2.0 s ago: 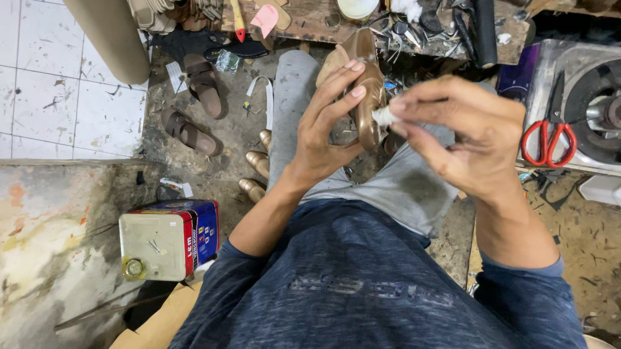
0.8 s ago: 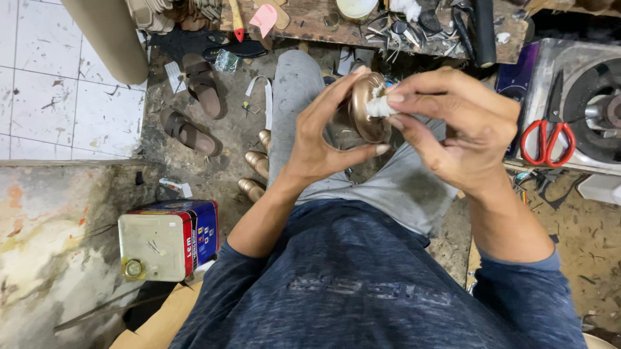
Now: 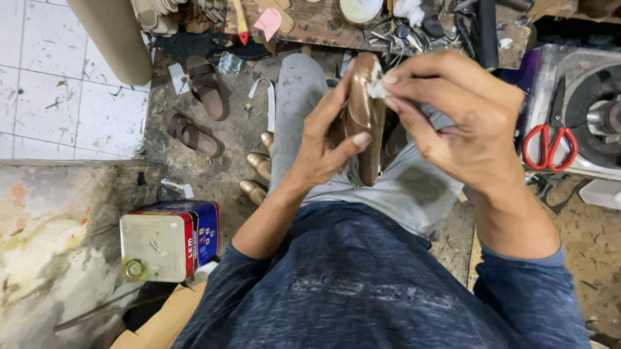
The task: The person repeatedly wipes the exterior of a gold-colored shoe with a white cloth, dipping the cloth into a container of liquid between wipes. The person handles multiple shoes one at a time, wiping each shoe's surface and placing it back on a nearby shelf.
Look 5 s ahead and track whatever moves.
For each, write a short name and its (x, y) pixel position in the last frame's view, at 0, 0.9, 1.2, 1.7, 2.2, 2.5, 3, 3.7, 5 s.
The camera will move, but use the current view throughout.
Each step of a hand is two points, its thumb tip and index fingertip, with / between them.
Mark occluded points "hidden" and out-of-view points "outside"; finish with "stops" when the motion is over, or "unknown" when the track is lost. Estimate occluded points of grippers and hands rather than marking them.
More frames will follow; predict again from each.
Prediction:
gold flat shoe: (366, 116) (366, 129) (364, 132) (356, 119) (364, 124) (364, 124) (358, 115) (355, 101) hidden
small white cloth wad: (378, 89) (367, 101) (362, 105) (418, 61) (396, 63) (390, 68) (363, 116) (343, 167) (390, 74)
left hand: (368, 139)/(348, 73) (352, 128)/(346, 73) (343, 122)/(344, 71) (321, 94)/(353, 67) (346, 136)/(350, 80) (347, 129)/(353, 77) (338, 107)/(351, 65) (334, 89)/(346, 51) unknown
right hand: (391, 97)/(395, 83) (381, 107)/(384, 98) (375, 110)/(375, 98) (428, 65)/(436, 49) (399, 71)/(409, 59) (402, 70)/(406, 55) (383, 126)/(384, 115) (358, 178)/(355, 167) (391, 67)/(391, 58)

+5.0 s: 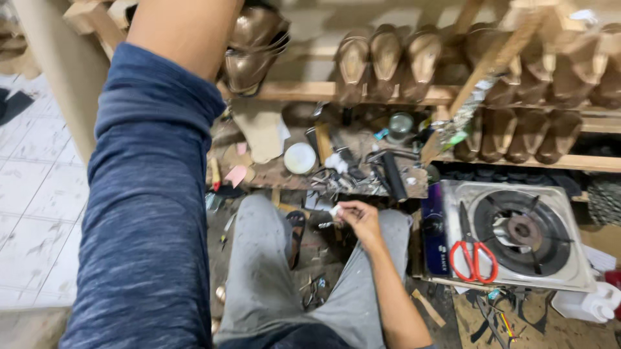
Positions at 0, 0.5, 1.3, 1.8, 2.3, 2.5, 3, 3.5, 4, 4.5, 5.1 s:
gold flat shoe: hidden hidden (342, 252) (260, 264) (260, 255) (266, 244) (276, 238) (275, 231) (269, 223) (262, 216) (269, 217)
small white cloth wad: (335, 211) (337, 214) (328, 179) (323, 159) (321, 162) (311, 157) (283, 198) (287, 225) (283, 235) (278, 257) (293, 242)
right hand: (334, 206)/(334, 199) (336, 209)/(336, 201) (357, 203)/(359, 191) (323, 162)/(322, 153) (321, 162)/(321, 153) (314, 162)/(315, 152) (291, 202)/(289, 194) (296, 226)/(295, 217) (293, 240)/(291, 232) (288, 257)/(285, 247) (303, 252)/(304, 237)

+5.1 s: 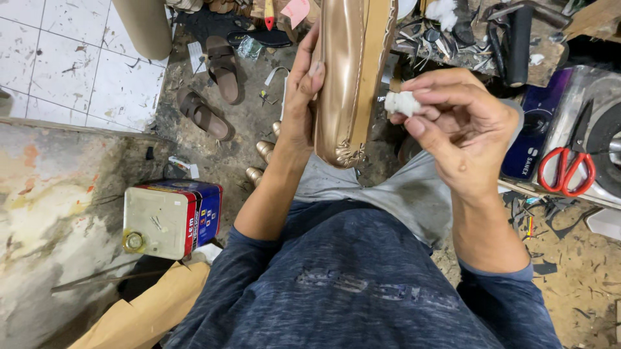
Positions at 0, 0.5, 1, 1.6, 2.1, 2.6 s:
gold flat shoe: (351, 66) (350, 74) (395, 106) (403, 102) (408, 109) (423, 97)
small white cloth wad: (401, 103) (417, 82) (453, 87) (495, 90) (468, 110) (438, 138)
left hand: (316, 71)/(320, 25) (315, 79)/(347, 76) (381, 90)/(400, 101) (374, 104)/(391, 91) (365, 142)/(377, 138) (429, 147)/(435, 128)
right hand: (410, 118)/(420, 98) (436, 93)/(431, 75) (470, 97)/(464, 77) (504, 104)/(507, 85) (476, 123)/(479, 107) (438, 154)/(443, 141)

